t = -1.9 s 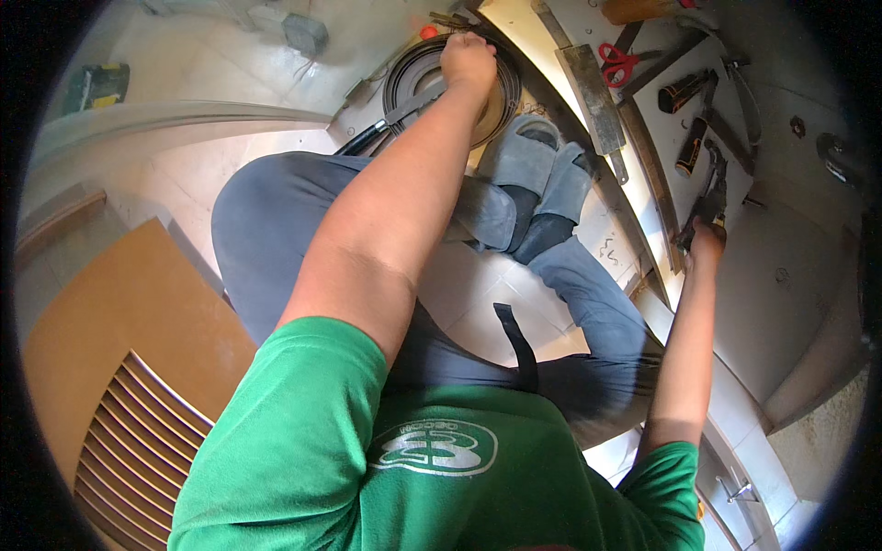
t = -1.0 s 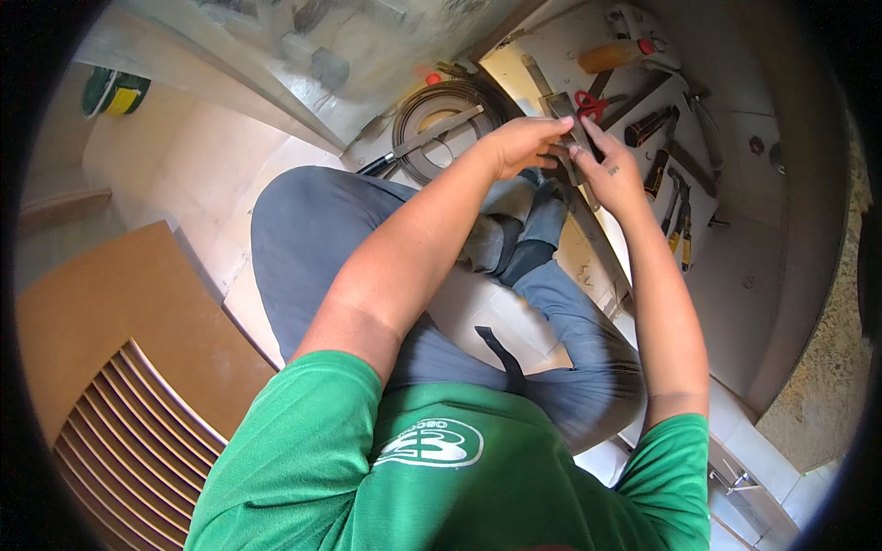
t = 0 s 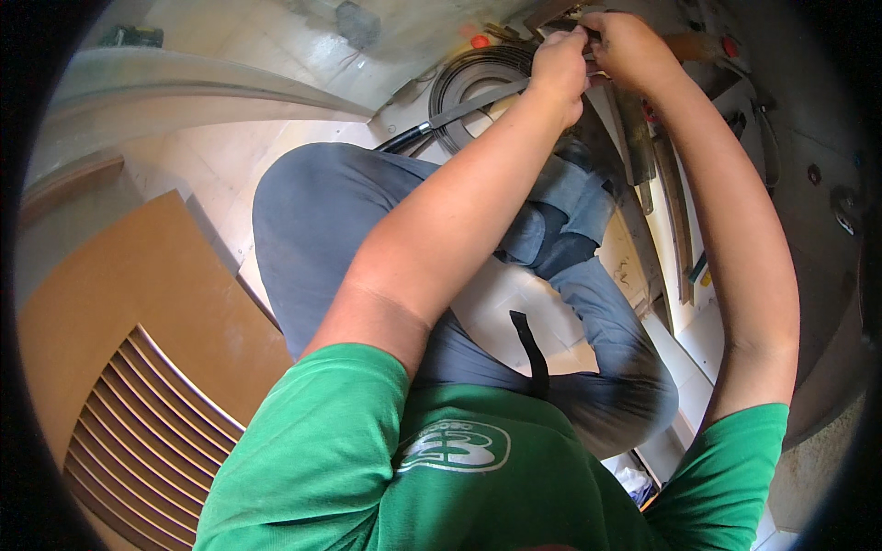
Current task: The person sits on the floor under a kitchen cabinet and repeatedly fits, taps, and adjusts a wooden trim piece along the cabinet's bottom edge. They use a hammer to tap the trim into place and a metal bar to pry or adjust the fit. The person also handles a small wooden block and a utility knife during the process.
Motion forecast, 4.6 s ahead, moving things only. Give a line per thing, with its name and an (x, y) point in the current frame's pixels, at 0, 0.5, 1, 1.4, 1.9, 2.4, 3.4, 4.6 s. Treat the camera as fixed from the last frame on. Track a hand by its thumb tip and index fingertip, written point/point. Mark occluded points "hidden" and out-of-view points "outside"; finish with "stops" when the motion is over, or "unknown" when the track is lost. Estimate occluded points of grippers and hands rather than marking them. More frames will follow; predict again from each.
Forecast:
flat steel plane blade: (576, 30) (587, 31) (606, 43) (589, 49) (589, 36) (575, 33) stops
left hand: (580, 31)/(591, 32) (586, 23)/(596, 24) (599, 48)/(620, 59) (581, 43)/(592, 50) (579, 27)/(597, 29) (576, 29)/(591, 27) (576, 30)/(592, 33) (572, 28)/(586, 29)
right hand: (596, 41)/(584, 23) (607, 48)/(580, 25) (623, 52)/(621, 40) (596, 73)/(599, 42) (600, 46)/(588, 32) (595, 48)/(584, 34) (595, 49)/(586, 34) (589, 49)/(584, 45)

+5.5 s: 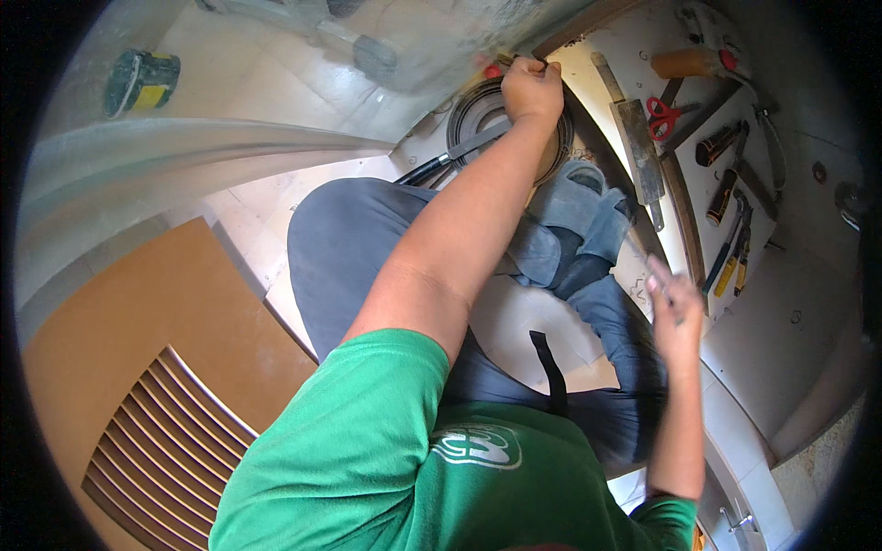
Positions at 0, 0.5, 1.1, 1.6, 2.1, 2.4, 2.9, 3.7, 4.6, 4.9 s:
flat steel plane blade: (649, 262) (609, 306) (611, 296) (617, 290) (635, 306) (690, 261) (712, 222) (716, 231) stops
wooden sanding block with dark face: (638, 149) (638, 149) (638, 149) (638, 149) (638, 149) (638, 149) (638, 149) (647, 155) (583, 155) (565, 150)
left hand: (554, 64)/(539, 70) (523, 86)/(519, 91) (591, 78)/(524, 50) (563, 96)/(551, 78) (561, 47)/outside (552, 65)/(523, 23) (538, 81)/(519, 52) (567, 73)/(524, 27) (591, 142)/(570, 100) (579, 123)/(561, 94)
right hand: (651, 284)/(653, 263) (607, 325)/(611, 307) (606, 313)/(607, 299) (612, 306)/(606, 291) (636, 309)/(623, 303) (685, 276)/(687, 269) (706, 232)/(703, 234) (651, 219)/(663, 205) (568, 202)/(589, 166) (577, 220)/(601, 177)

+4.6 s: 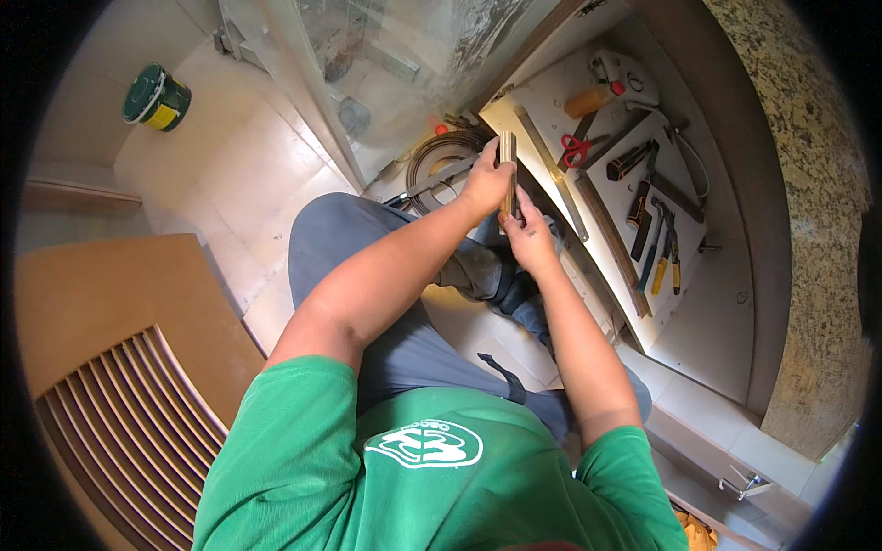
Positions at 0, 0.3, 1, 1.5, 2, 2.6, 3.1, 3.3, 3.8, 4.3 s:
wooden sanding block with dark face: (507, 174) (494, 173) (454, 128) (458, 125) (458, 122) (460, 107) (470, 98) (472, 100) (485, 94) (519, 60)
left hand: (514, 165)/(499, 139) (505, 154)/(492, 136) (469, 117)/(458, 101) (472, 131)/(455, 100) (475, 125)/(460, 103) (477, 117)/(466, 103) (480, 109)/(471, 85) (484, 104)/(476, 83) (500, 94)/(485, 68) (529, 67)/(511, 38)
right hand: (503, 219)/(518, 190) (509, 227)/(526, 193) (608, 400)/(617, 388) (609, 398)/(618, 388) (610, 397)/(619, 387) stops

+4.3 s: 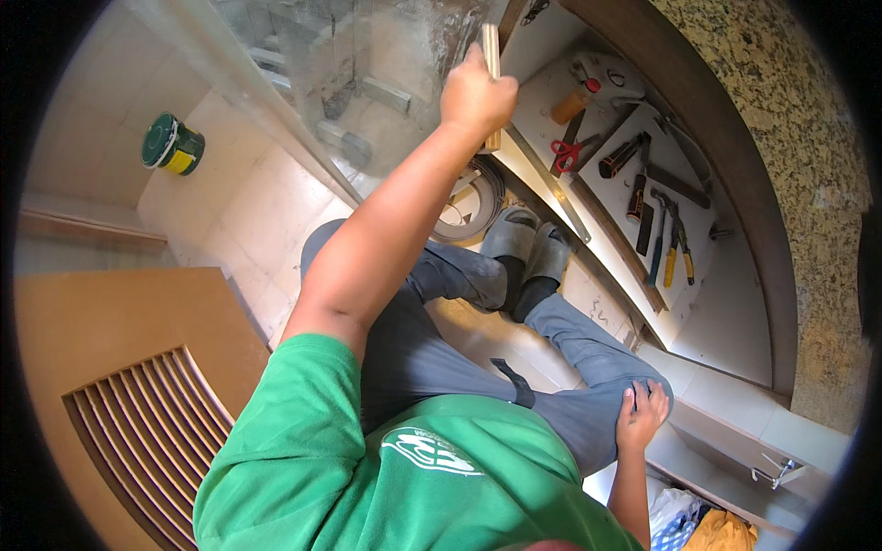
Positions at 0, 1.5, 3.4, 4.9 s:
wooden sanding block with dark face: (492, 80) (515, 4) (514, 56) (488, 111)
left hand: (497, 85)/(479, 60) (547, 17)/outside (534, 45)/(498, 17) (502, 116)/(465, 76)

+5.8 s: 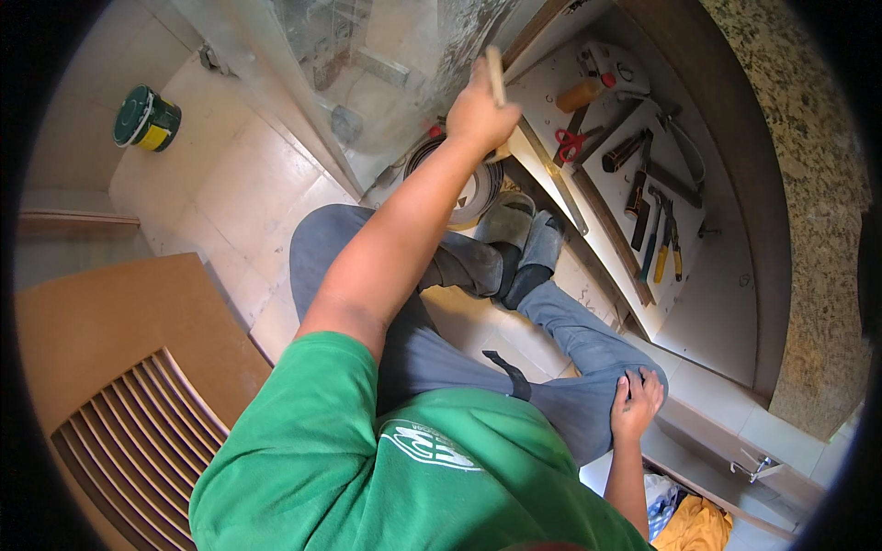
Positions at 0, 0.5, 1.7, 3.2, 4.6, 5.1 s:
wooden sanding block with dark face: (498, 96) (513, 77) (591, 310) (586, 290) stops
left hand: (512, 104)/(476, 60) (534, 90)/(492, 30) (581, 67)/(529, 4) (542, 22)/(538, 15) (546, 37)/(538, 16) (518, 100)/(488, 72)
right hand: (624, 382)/(630, 375) (626, 380)/(631, 373) (578, 340)/(588, 313) (576, 326)/(592, 300) (573, 318)/(587, 289) (572, 321)/(589, 293)

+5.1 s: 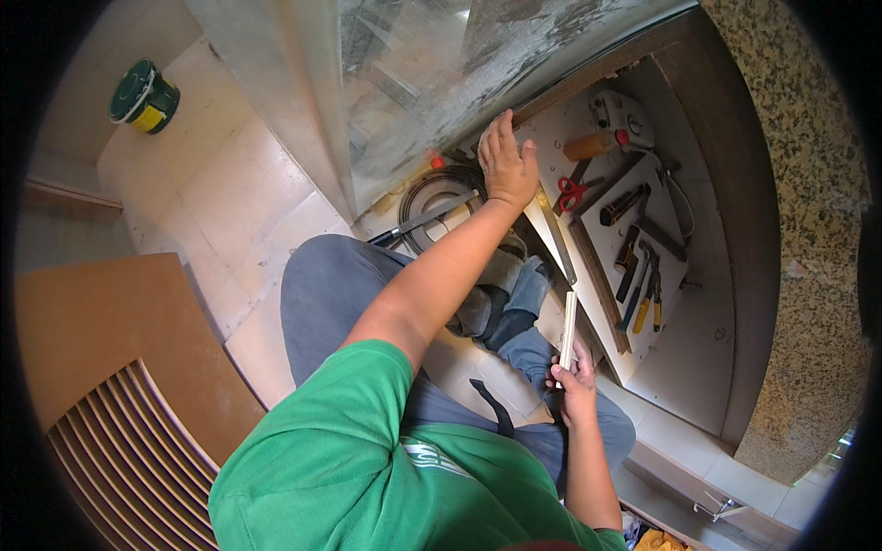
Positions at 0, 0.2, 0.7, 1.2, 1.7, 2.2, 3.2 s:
wooden sanding block with dark face: (566, 339) (565, 340) (570, 339) (576, 338) (628, 263) (624, 247) (622, 256)
left hand: (531, 146)/(506, 112) (507, 152)/(487, 127) (469, 150)/(468, 142) (467, 146)/(468, 143) (476, 143)/(469, 139) (517, 156)/(479, 126) (496, 174)/(466, 142)

